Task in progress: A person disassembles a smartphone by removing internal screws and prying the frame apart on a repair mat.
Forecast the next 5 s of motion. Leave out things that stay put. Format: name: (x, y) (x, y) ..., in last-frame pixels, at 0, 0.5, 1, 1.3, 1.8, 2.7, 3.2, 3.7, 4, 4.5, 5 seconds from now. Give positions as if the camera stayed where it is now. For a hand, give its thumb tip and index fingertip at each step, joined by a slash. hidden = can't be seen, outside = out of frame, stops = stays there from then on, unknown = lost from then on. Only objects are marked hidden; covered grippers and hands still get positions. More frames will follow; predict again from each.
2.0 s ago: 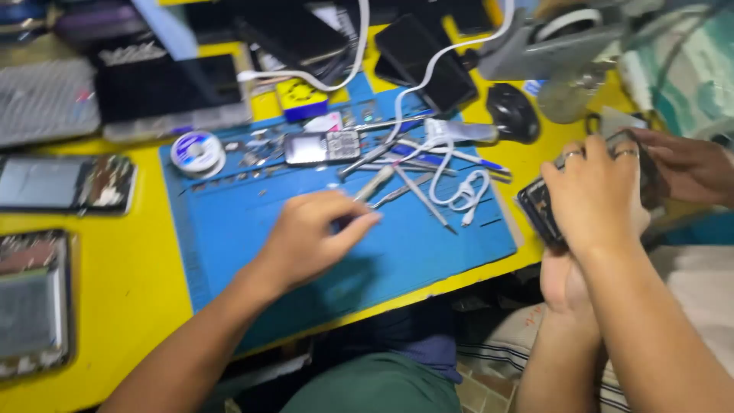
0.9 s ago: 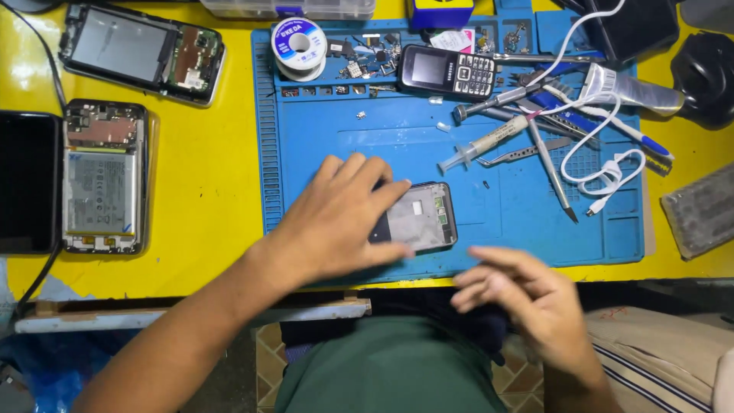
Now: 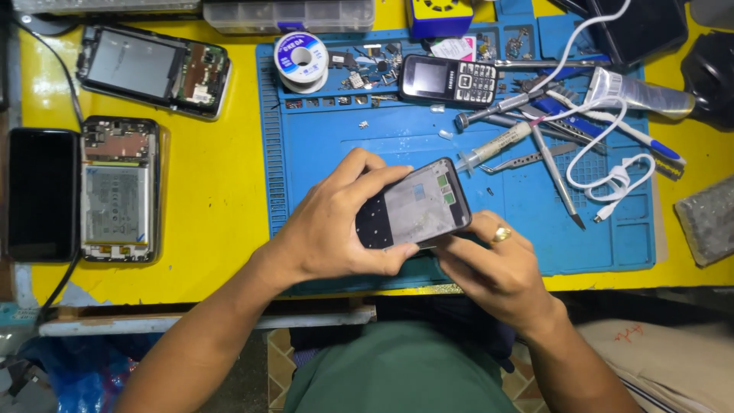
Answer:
smartphone body with battery and green tab: (399, 211) (380, 193) (375, 186) (371, 186) (370, 193) (383, 211) (392, 241) (390, 197) (394, 220) (382, 246) (371, 269)
black phone back cover with orange ribbon cable: (396, 239) (396, 239) (396, 239) (396, 239) (396, 239) (396, 239) (396, 239) (396, 239) (390, 228) (382, 216) (407, 209)
left hand: (408, 256)/(408, 168) (369, 195)/(412, 168) (371, 215)/(406, 164) (365, 220)/(399, 156) (369, 230)/(393, 148) (400, 260)/(413, 163) (414, 278)/(421, 191) (407, 231)/(425, 163) (406, 266)/(433, 167) (404, 292)/(431, 206) (399, 284)/(409, 291)
right hand: (439, 247)/(441, 237) (411, 202)/(424, 188) (406, 213)/(407, 206) (418, 219)/(428, 210) (383, 255)/(387, 245) (444, 245)/(420, 217) (448, 258)/(432, 210) (431, 249)/(439, 219) (462, 216)/(462, 203) (441, 205)/(432, 184) (472, 213)/(474, 213)

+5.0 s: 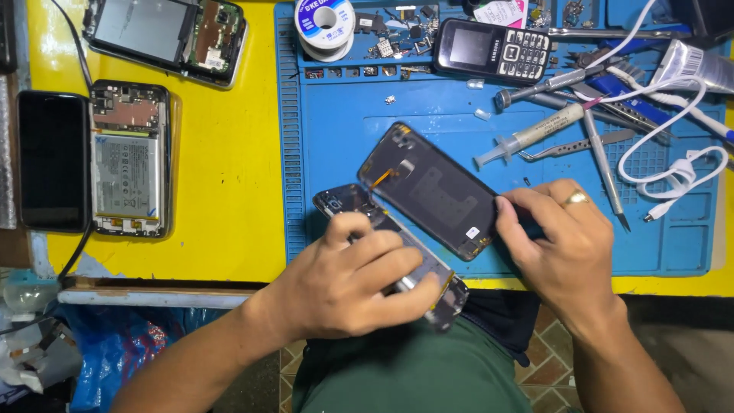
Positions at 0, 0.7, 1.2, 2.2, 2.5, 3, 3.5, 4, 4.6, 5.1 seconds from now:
smartphone body with battery and green tab: (390, 256) (358, 231) (360, 227) (358, 212) (355, 212) (358, 216) (360, 209) (367, 203) stops
silver precision screwdriver with round cap: (560, 81) (560, 81) (560, 81) (560, 81) (560, 81) (560, 81) (565, 72) (424, 304) (353, 305) hidden
left hand: (421, 274)/(431, 283) (348, 265)/(363, 255) (365, 295)/(357, 254) (366, 290)/(349, 263) (352, 273)/(350, 246) (354, 275)/(358, 249) (350, 268)/(348, 249) (343, 265)/(343, 250) (339, 256)/(339, 249) (334, 262)/(338, 249)
right hand: (504, 198)/(506, 197) (503, 220)/(511, 231) (392, 278)/(399, 266) (392, 258)/(398, 247) (414, 256)/(411, 243) (587, 148)/(591, 138) (564, 82)/(557, 58) (422, 309)/(402, 289) (355, 311)/(327, 321) (363, 287)/(323, 288)

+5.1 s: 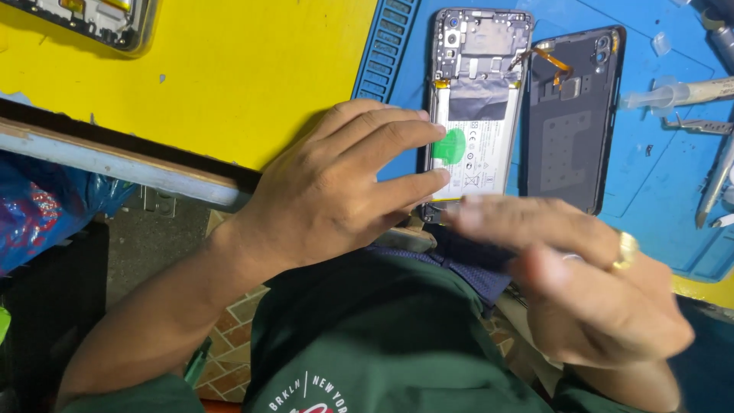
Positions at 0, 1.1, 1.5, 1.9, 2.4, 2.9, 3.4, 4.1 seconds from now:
silver precision screwdriver with round cap: hidden (494, 259) (528, 256) (558, 258) (579, 251) (565, 252) (539, 282) (585, 257)
left hand: (438, 189)/(446, 173) (436, 180)/(448, 175) (454, 199)/(407, 206) (462, 211)/(411, 218) (479, 207)/(444, 208) (485, 220)/(442, 231) (548, 162)/(504, 176) (512, 184)/(476, 193)
right hand: (534, 244)/(540, 243) (458, 321)/(501, 298) (498, 278)/(594, 255) (561, 280)/(686, 280) (581, 251)/(685, 256) (519, 281)/(588, 265) (535, 355)/(517, 279) (562, 304)/(575, 290)

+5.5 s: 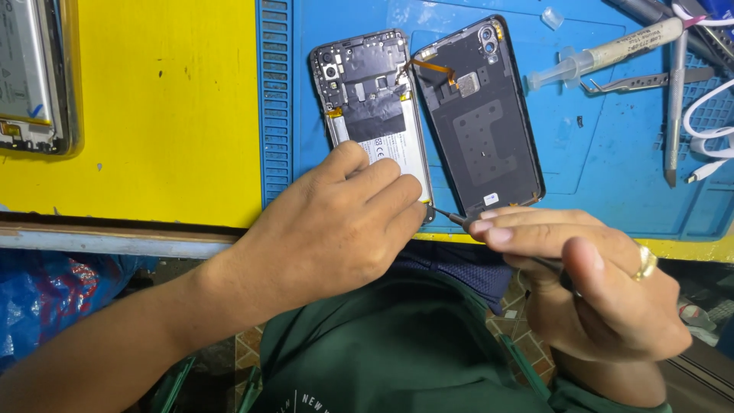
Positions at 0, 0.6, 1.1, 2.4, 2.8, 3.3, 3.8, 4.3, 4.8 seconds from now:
silver precision screwdriver with round cap: (510, 247) (492, 249) (497, 240) (506, 249) (526, 273) (517, 267) (518, 270) (507, 300) hidden
left hand: (412, 191)/(386, 222) (474, 117)/(459, 162) (418, 177)/(394, 206) (441, 199)/(424, 228) (458, 204)/(429, 232) (467, 195)/(428, 215) (450, 194)/(428, 223) (440, 197)/(425, 219) (407, 248)/(426, 224)
right hand: (552, 254)/(530, 232) (493, 280)/(493, 265) (469, 265)/(500, 255) (491, 298)/(558, 272) (584, 297)/(566, 282) (568, 289)/(562, 274) (509, 263)/(557, 277) (481, 320)/(475, 325) (558, 348)/(514, 319)

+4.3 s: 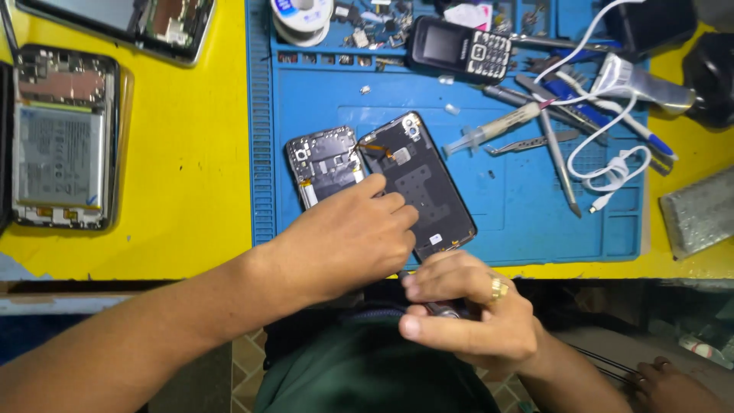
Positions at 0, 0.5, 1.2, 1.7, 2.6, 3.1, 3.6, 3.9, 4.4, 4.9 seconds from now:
silver precision screwdriver with round cap: (427, 298) hidden hidden (395, 245) (384, 267) (380, 261) (385, 257) (371, 251) (362, 263) (361, 272)
left hand: (392, 237)/(383, 256) (364, 276)/(375, 256) (351, 257)/(365, 239) (347, 237)/(339, 233) (341, 229)/(330, 238) (305, 229)/(299, 232) stops
right hand: (412, 317)/(403, 318) (441, 313)/(409, 295) (398, 286)/(378, 264) (403, 283)/(410, 236) (375, 307)/(387, 282) (411, 268)/(376, 242) (446, 278)/(375, 236) (365, 306)/(366, 248) (396, 283)/(377, 249) (354, 314)/(349, 289)

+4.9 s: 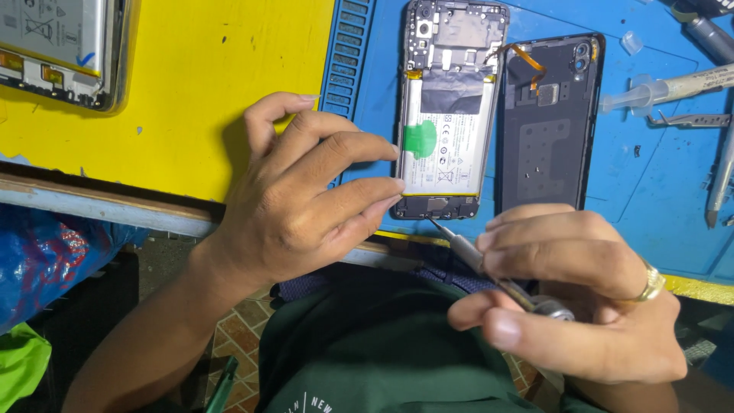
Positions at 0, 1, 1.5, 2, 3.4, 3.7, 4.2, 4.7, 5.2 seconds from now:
silver precision screwdriver with round cap: (487, 268) hidden hidden hidden (733, 234) outside (729, 229) (719, 232) (726, 236)
right hand: (457, 314)/(484, 296) outside outside outside outside outside outside outside outside

